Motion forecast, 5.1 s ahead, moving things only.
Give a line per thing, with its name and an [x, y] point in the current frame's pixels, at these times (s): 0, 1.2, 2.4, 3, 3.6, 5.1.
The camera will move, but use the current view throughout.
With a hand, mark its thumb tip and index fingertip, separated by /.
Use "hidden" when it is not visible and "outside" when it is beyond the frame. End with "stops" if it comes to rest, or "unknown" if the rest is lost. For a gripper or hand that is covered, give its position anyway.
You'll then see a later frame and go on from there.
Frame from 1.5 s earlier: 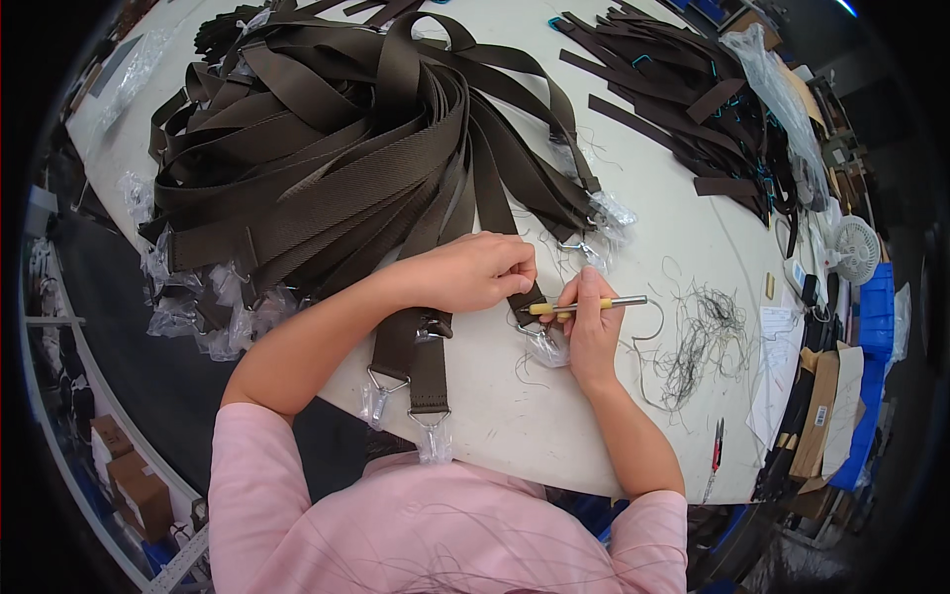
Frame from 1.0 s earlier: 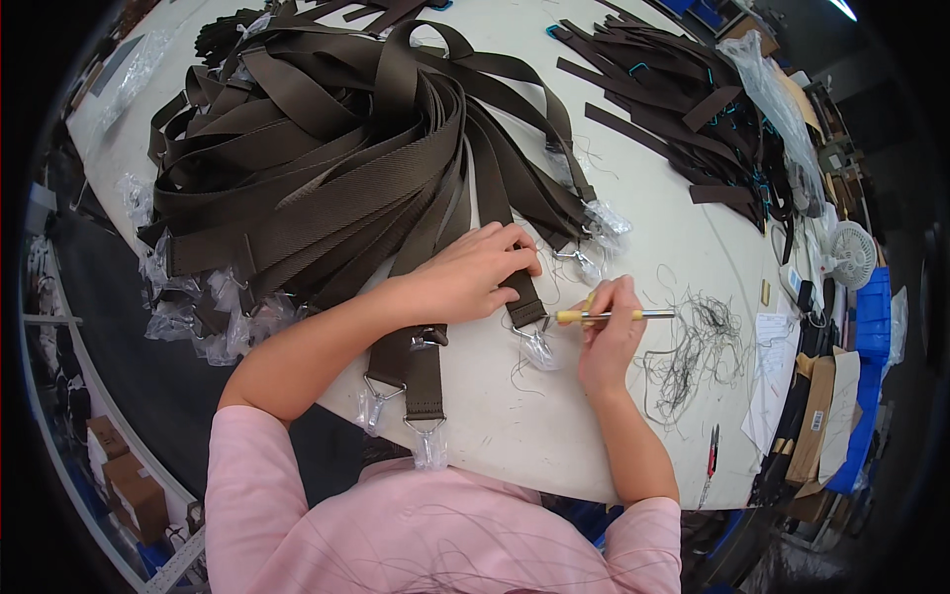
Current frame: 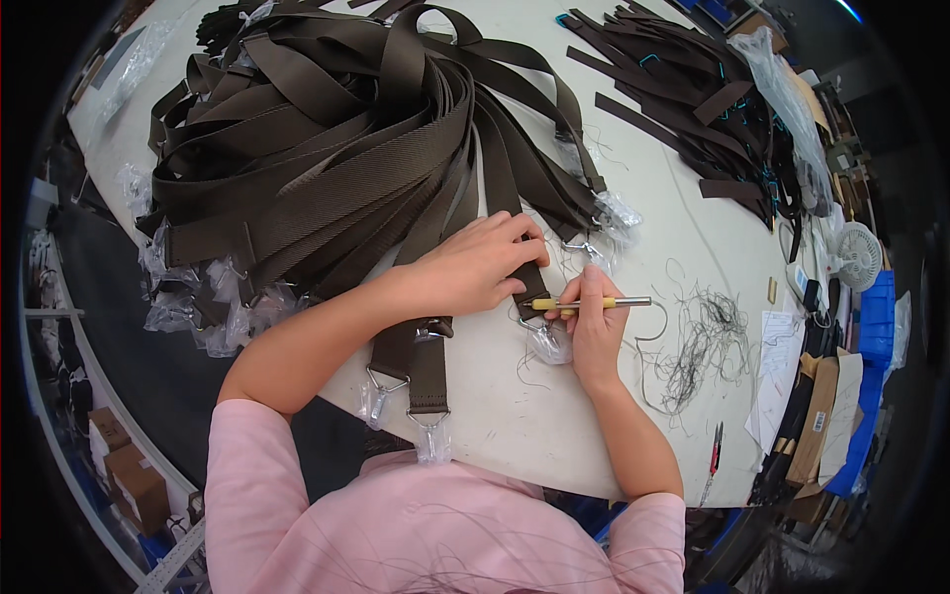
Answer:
yellow and silver thread-burning pen: [588, 303] [592, 306] [592, 306] [592, 305] [642, 299] [608, 292]
olive webbing strap with metal clasp: [502, 193] [502, 194] [502, 196] [502, 194] [499, 193] [506, 216]
left hand: [516, 291]/[538, 265] [513, 304]/[540, 271] [514, 303]/[539, 270] [514, 303]/[539, 269] [527, 284]/[529, 263] [527, 294]/[531, 289]
right hand: [592, 265]/[566, 300] [599, 269]/[572, 306] [599, 268]/[572, 305] [598, 269]/[571, 305] [662, 265]/[629, 297] [608, 257]/[579, 292]

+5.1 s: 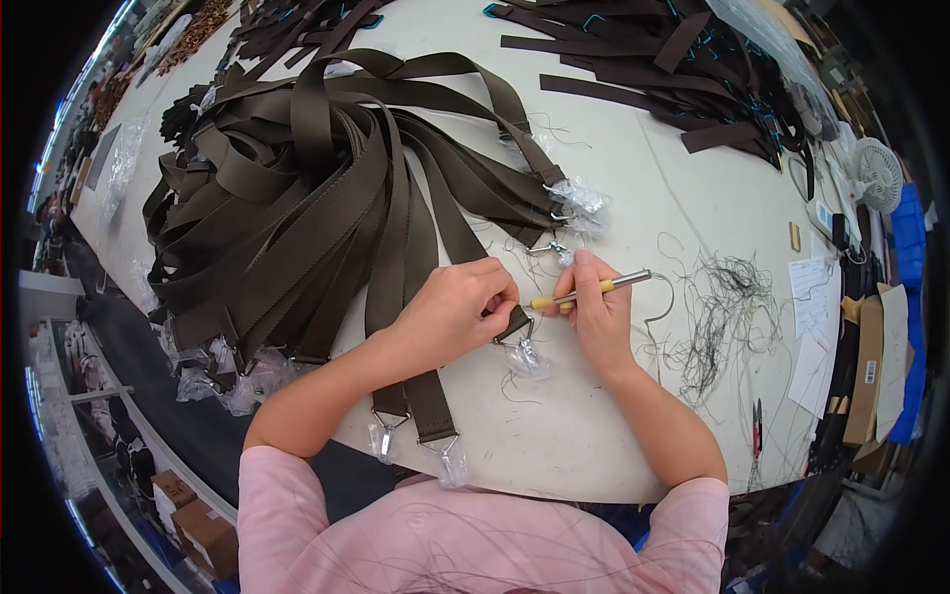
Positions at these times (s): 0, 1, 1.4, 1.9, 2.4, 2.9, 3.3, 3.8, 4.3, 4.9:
yellow and silver thread-burning pen: [589, 290] [624, 285] [629, 276] [659, 288] [685, 324] [663, 355] [675, 346] [632, 378] [679, 320] [676, 342]
olive webbing strap with metal clasp: [459, 238] [487, 292] [331, 284] [344, 322] [344, 322] [344, 322] [344, 322] [344, 322] hidden hidden
olive webbing strap with metal clasp: hidden hidden hidden hidden hidden hidden hidden hidden [449, 152] [482, 232]
left hand: [504, 309]/[506, 303] [461, 283]/[494, 272] [289, 342]/[319, 339] [543, 302]/[485, 225] [349, 381]/[368, 367] [292, 351]/[290, 348] [422, 407]/[413, 384] [340, 438]/[334, 436] [528, 234]/[539, 212] [489, 388]/[508, 379]
right hand: [580, 252]/[559, 295] [633, 258]/[603, 270] [605, 253]/[601, 229] [634, 267]/[632, 249] [667, 301]/[665, 291] [643, 332]/[640, 326] [651, 330]/[650, 318] [598, 377]/[597, 370] [648, 309]/[664, 305] [637, 330]/[656, 328]

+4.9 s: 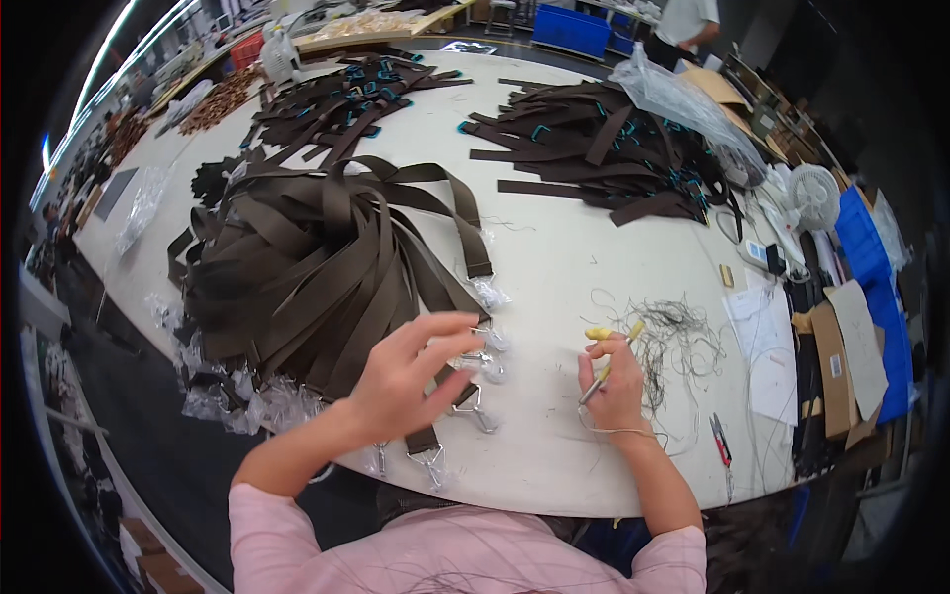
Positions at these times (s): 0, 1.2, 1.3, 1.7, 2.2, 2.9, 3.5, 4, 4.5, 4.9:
yellow and silver thread-burning pen: [610, 365] [578, 312] [574, 317] [519, 408] [558, 406] [545, 393] [538, 372] [533, 374] [542, 370] [545, 370]
olive webbing strap with metal clasp: hidden [476, 272] [474, 277] [437, 332] [425, 324] [413, 323] stops
olive webbing strap with clasp and slider: [420, 437] [420, 437] [420, 437] [342, 394] [353, 441] stops
right hand: [576, 363]/[590, 356] [554, 316]/[570, 304] [544, 327]/[560, 314] [507, 417]/[509, 413] [533, 410]/[544, 409] [512, 397]/[521, 376] [531, 340]/[515, 383] [522, 345]/[507, 387] [537, 339]/[520, 378] [548, 335]/[526, 379]

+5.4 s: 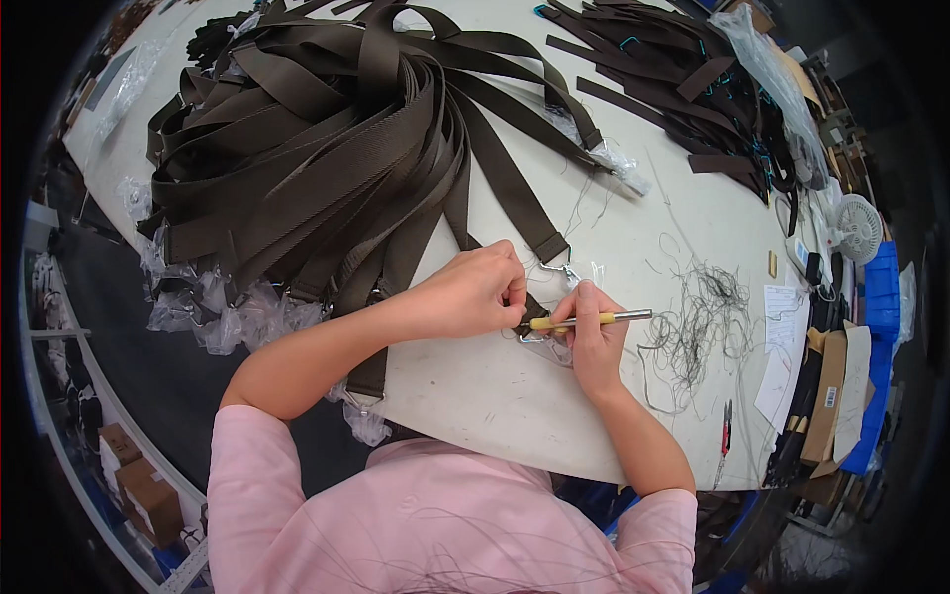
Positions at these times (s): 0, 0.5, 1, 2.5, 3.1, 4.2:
yellow and silver thread-burning pen: [588, 319] [595, 317] [584, 321] [583, 318] [616, 301] [654, 307]
left hand: [516, 313]/[505, 306] [512, 315]/[505, 306] [512, 313]/[502, 310] [513, 313]/[505, 308] [527, 301]/[519, 299] [523, 294]/[537, 287]
right hand: [584, 282]/[556, 320] [600, 279]/[564, 318] [579, 283]/[551, 317] [577, 281]/[550, 316] [620, 263]/[591, 300] [666, 271]/[631, 298]

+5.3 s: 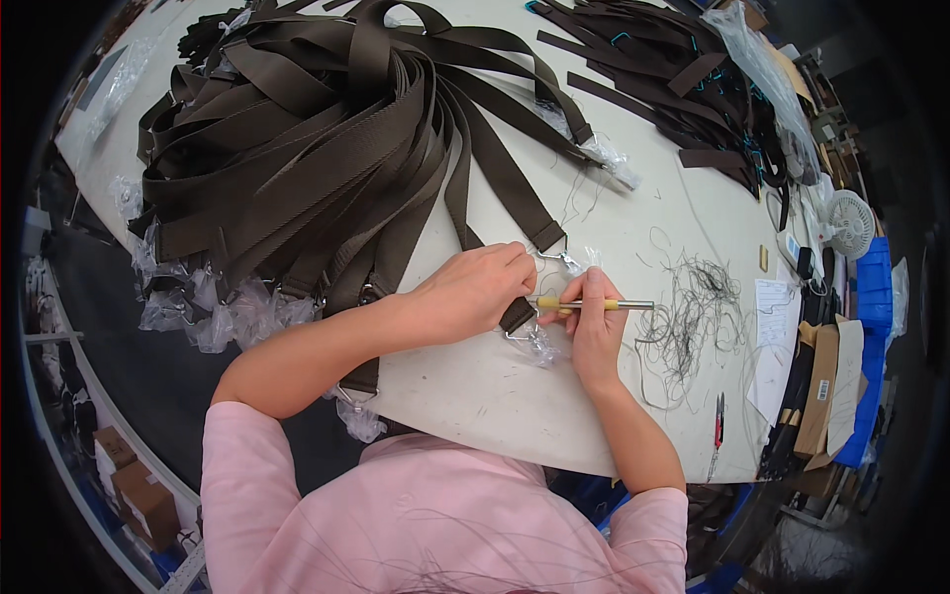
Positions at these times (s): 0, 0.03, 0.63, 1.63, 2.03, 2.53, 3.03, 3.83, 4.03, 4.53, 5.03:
yellow and silver thread-burning pen: [594, 304] [594, 305] [598, 337] [595, 299] [593, 301] [583, 299] [581, 300] [578, 313] [577, 307] [571, 307] [618, 303]
olive webbing strap with metal clasp: [459, 215] [459, 216] [470, 194] [440, 213] [435, 216] [434, 216] [434, 213] [446, 212] stops
left hand: [519, 292]/[516, 287] [519, 292]/[516, 287] [488, 294]/[509, 285] [505, 304]/[497, 291] [494, 307]/[493, 296] [498, 310]/[494, 297] [495, 312]/[494, 300] [487, 314]/[503, 289] [491, 312]/[489, 301] [497, 299]/[496, 291] [499, 280]/[518, 266]
right hand: [595, 269]/[566, 299] [595, 269]/[567, 300] [569, 322]/[568, 305] [600, 263]/[559, 296] [596, 263]/[553, 298] [575, 264]/[541, 298] [571, 264]/[539, 298] [575, 276]/[540, 316] [572, 271]/[541, 308] [558, 271]/[534, 305] [625, 267]/[588, 303]

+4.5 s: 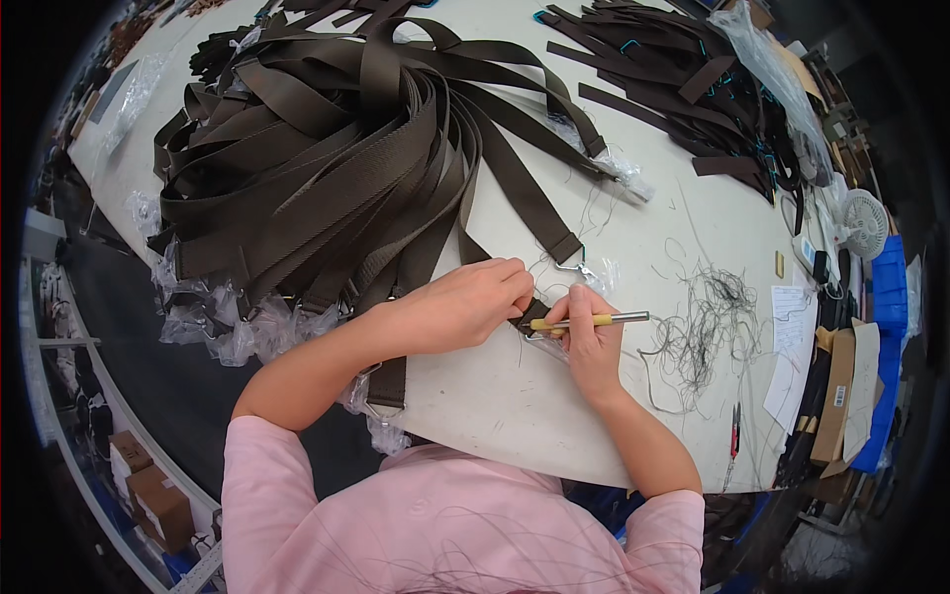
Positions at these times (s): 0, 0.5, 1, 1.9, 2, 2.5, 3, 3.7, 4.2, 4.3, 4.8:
yellow and silver thread-burning pen: [588, 321] [634, 317] [609, 307] [605, 308] [605, 308] [607, 322] [597, 321] [600, 321] [601, 319] [606, 322] [620, 325]
left hand: [514, 314]/[514, 306] [517, 295]/[535, 281] [515, 305]/[529, 295] [516, 308]/[528, 297] [517, 307]/[528, 296] [509, 316]/[523, 297] [510, 326]/[510, 314] [510, 323]/[522, 312] [511, 331]/[505, 319] [516, 321]/[507, 310] [511, 308]/[504, 301]
right hand: [574, 286]/[551, 319] [641, 281]/[604, 317] [611, 274]/[579, 306] [602, 274]/[575, 301] [605, 273]/[576, 303] [611, 283]/[578, 325] [599, 280]/[567, 323] [601, 281]/[569, 324] [604, 281]/[571, 323] [615, 284]/[577, 325] [630, 287]/[590, 324]

